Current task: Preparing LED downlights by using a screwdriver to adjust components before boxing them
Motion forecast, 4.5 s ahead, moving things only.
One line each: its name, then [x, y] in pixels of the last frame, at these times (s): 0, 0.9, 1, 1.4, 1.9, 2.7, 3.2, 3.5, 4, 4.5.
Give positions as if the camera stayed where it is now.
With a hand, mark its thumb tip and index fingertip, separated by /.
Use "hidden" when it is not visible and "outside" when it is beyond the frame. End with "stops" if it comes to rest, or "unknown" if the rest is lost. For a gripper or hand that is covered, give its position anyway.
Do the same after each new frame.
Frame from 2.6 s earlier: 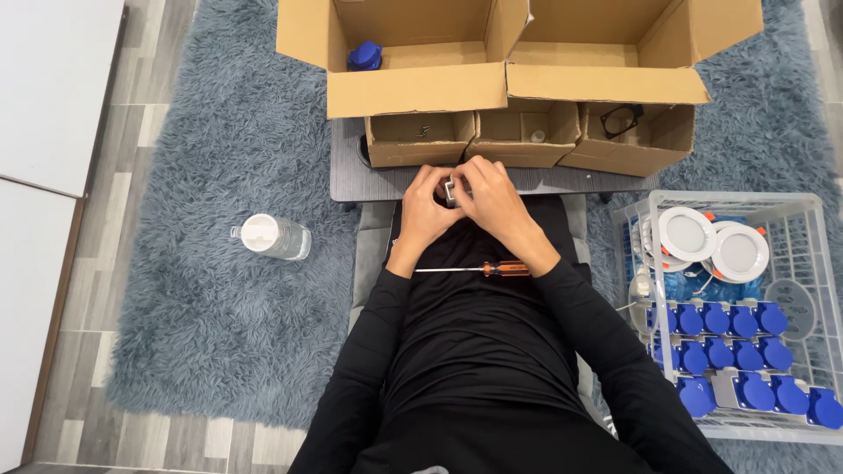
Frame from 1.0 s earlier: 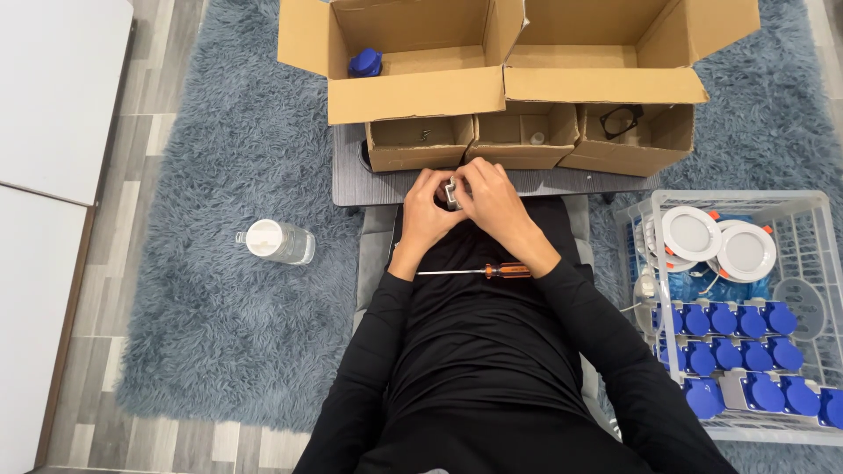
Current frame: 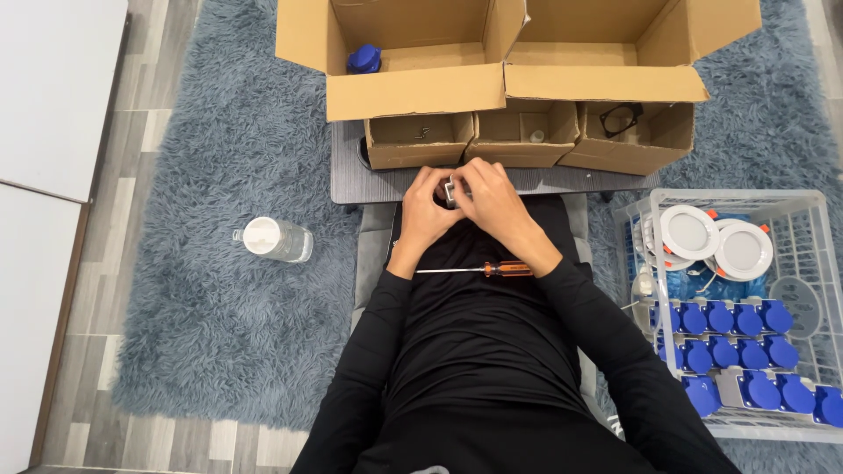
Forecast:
right hand: [455, 180]/[455, 180] [457, 182]/[457, 181] [457, 184]/[457, 184] [491, 175]/[491, 174] [492, 182]/[492, 181] [457, 175]/[457, 170] stops

